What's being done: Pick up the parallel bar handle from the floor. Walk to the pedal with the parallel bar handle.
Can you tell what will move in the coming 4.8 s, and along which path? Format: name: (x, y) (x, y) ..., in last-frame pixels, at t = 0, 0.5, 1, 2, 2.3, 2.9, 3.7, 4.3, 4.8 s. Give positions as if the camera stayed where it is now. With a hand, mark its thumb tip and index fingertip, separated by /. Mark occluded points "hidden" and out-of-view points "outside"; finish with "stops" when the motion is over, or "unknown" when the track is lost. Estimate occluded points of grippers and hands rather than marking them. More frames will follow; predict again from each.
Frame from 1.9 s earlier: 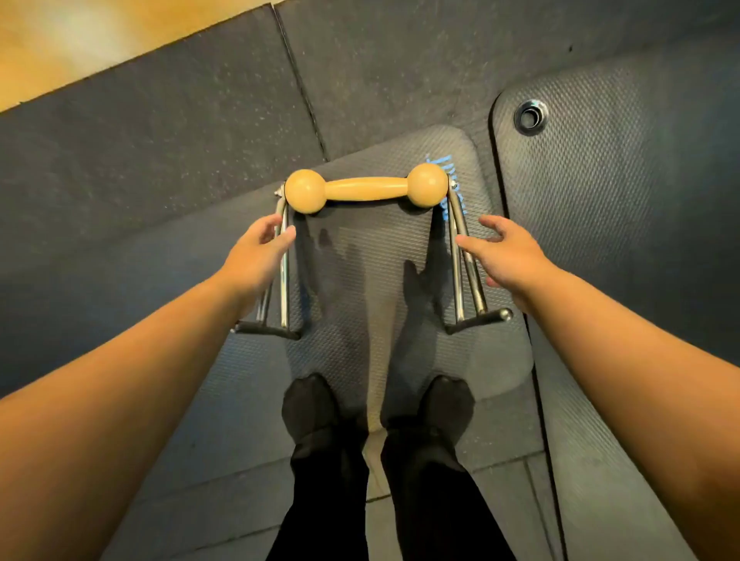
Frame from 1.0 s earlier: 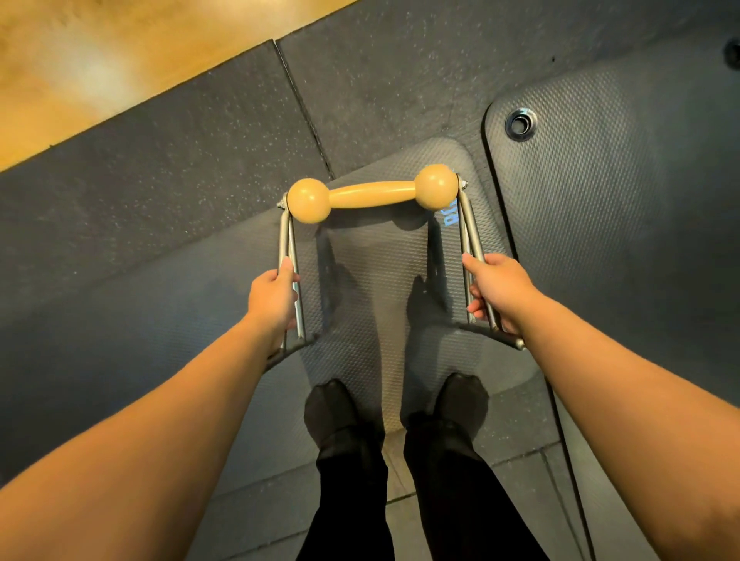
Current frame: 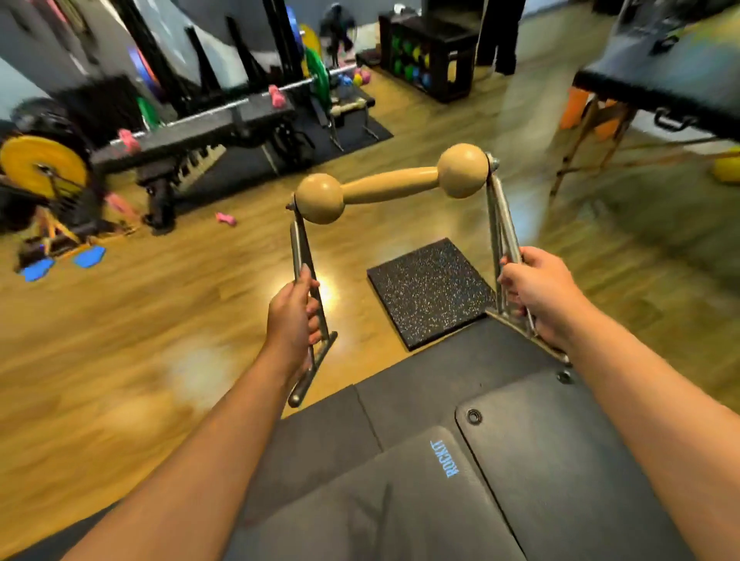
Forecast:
wooden parallel bar handle with metal legs: (391, 184) hidden hidden hidden hidden outside outside outside outside
left hand: (303, 260)/(315, 279) outside unknown
right hand: (505, 268)/(505, 262) outside unknown

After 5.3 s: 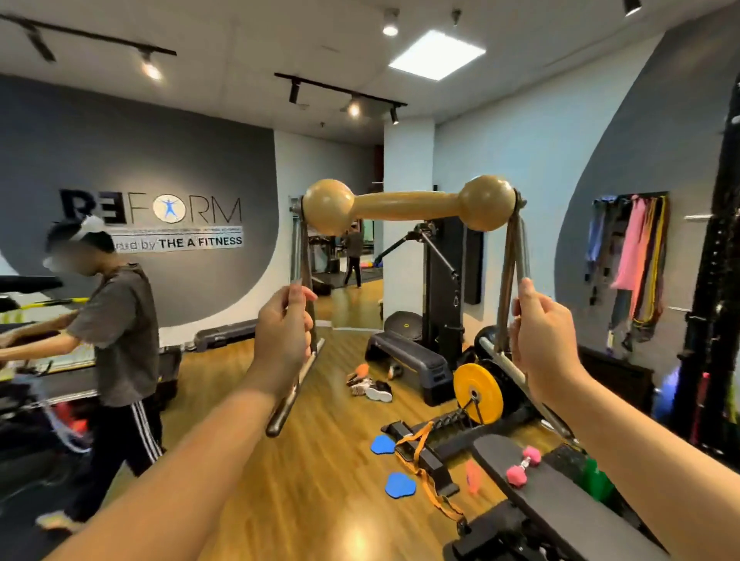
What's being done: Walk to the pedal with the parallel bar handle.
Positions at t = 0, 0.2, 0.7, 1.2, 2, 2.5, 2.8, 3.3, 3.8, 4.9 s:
wooden parallel bar handle with metal legs: (407, 206) (371, 206) (311, 212) (298, 222) (276, 224) (271, 224) (272, 220) (266, 221) (252, 223) (235, 228)
left hand: (295, 284)/(315, 302) (280, 269)/(298, 285) (251, 252)/(262, 263) (253, 252)/(261, 261) (245, 246)/(250, 255) (246, 242)/(249, 249) (249, 237)/(252, 244) (246, 235)/(248, 241) (235, 236)/(237, 241) (220, 239)/(222, 243)
right hand: (528, 280)/(514, 317) (462, 264)/(453, 290) (369, 252)/(363, 267) (342, 251)/(338, 263) (308, 244)/(305, 253) (297, 241)/(295, 248) (295, 235)/(294, 242) (286, 235)/(284, 240) (271, 237)/(270, 240) (250, 238)/(250, 242)

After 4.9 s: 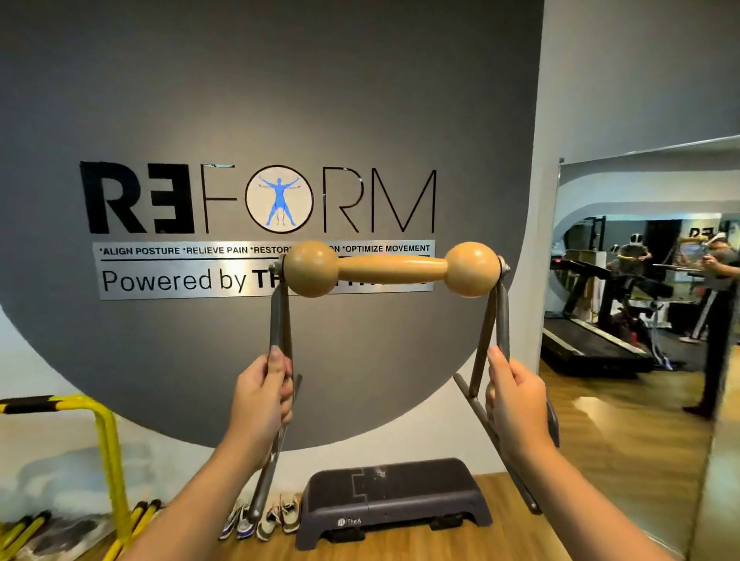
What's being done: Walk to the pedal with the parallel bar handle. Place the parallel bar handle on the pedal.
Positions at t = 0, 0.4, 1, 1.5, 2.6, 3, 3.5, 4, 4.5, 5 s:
wooden parallel bar handle with metal legs: (392, 270) (382, 272) (385, 288) (367, 310) (365, 404) (364, 427) (362, 434) (363, 441) (364, 442) (363, 428)
left hand: (279, 348)/(293, 374) (314, 326)/(323, 343) (335, 319)/(343, 335) (326, 340)/(329, 345) (333, 436)/(338, 436) (334, 455)/(339, 455) (333, 462)/(338, 464) (334, 468)/(337, 472) (333, 472)/(340, 471) (346, 460)/(344, 464)
right hand: (490, 347)/(487, 384) (449, 320)/(449, 345) (424, 325)/(427, 335) (402, 343)/(402, 349) (393, 435)/(395, 445) (391, 451)/(391, 458) (388, 459)/(391, 471) (388, 467)/(390, 478) (388, 468)/(388, 476) (373, 465)/(374, 471)

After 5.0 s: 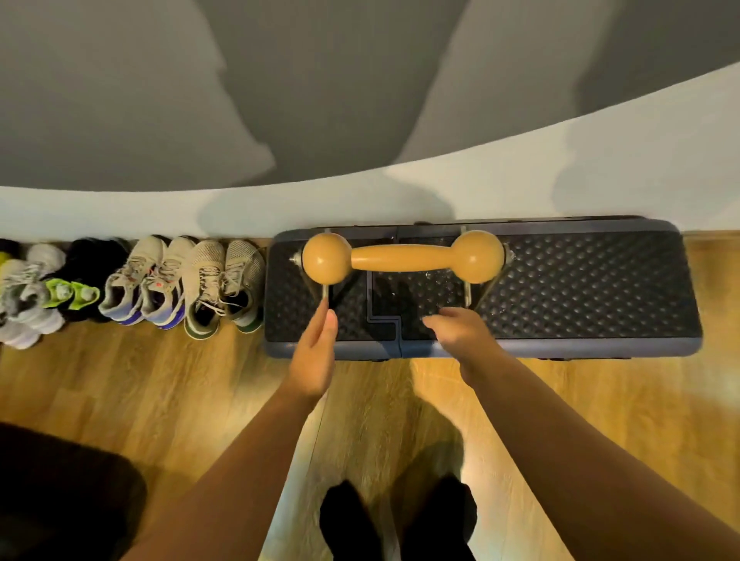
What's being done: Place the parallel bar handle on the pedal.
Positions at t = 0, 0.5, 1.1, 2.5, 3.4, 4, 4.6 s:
left hand: (328, 311)/(327, 296) (166, 23)/(261, 62) unknown
right hand: (428, 318)/(429, 325) outside unknown

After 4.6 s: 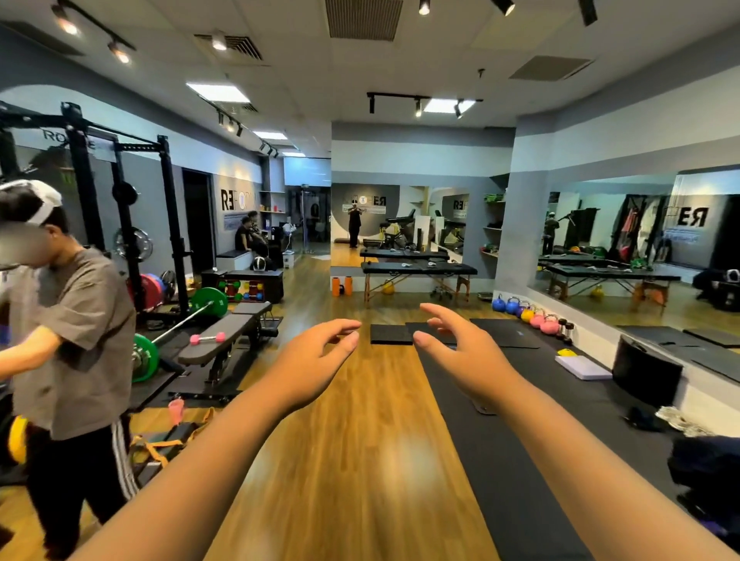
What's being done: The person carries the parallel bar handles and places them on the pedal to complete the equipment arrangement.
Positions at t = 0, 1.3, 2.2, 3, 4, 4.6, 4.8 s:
left hand: (355, 330)/(362, 319) (388, 247)/(389, 245) (389, 226)/(390, 224) (381, 221)/(381, 219) stops
right hand: (415, 327)/(421, 296) (409, 249)/(410, 242) (401, 226)/(402, 220) (390, 224)/(390, 219) (383, 222)/(383, 219) stops

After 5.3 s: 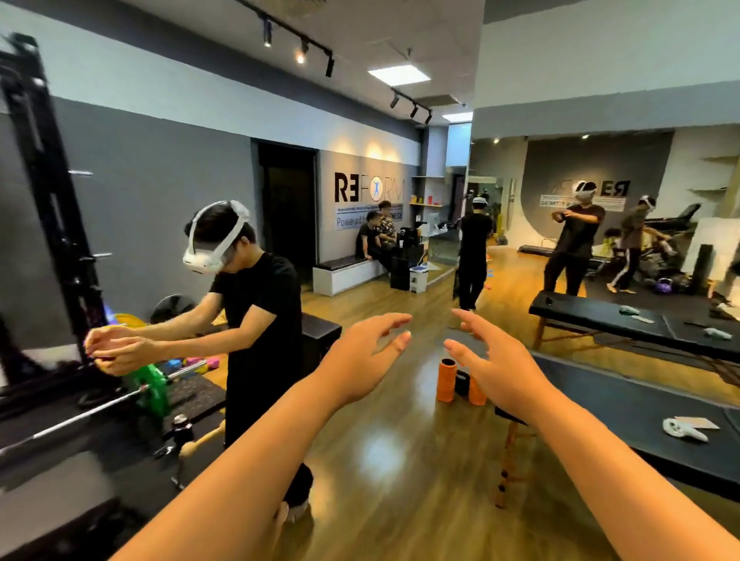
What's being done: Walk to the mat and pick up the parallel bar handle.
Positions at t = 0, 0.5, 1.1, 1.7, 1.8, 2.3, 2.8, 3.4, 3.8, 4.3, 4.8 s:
wooden parallel bar handle with metal legs: (207, 438) (207, 438) (207, 438) (207, 438) (207, 438) (207, 438) (207, 438) (207, 438) (207, 438) (203, 454) (198, 445)
left hand: (408, 334)/(411, 316) (330, 319)/(332, 306) (260, 302)/(260, 295) (234, 307)/(230, 304) (230, 313)/(226, 309) (201, 323)/(198, 321) (194, 348)/(190, 351) (197, 422)/(189, 423) (191, 470)/(184, 478) (185, 484)/(185, 481) (178, 479)/(180, 483)
right hand: (447, 338)/(454, 303) (355, 324)/(355, 300) (282, 298)/(282, 285) (259, 298)/(255, 289) (255, 302)/(251, 294) (224, 319)/(221, 315) (210, 349)/(206, 347) (220, 414)/(222, 404) (225, 439)/(231, 431) (229, 453)/(232, 453) (225, 445)/(227, 447)

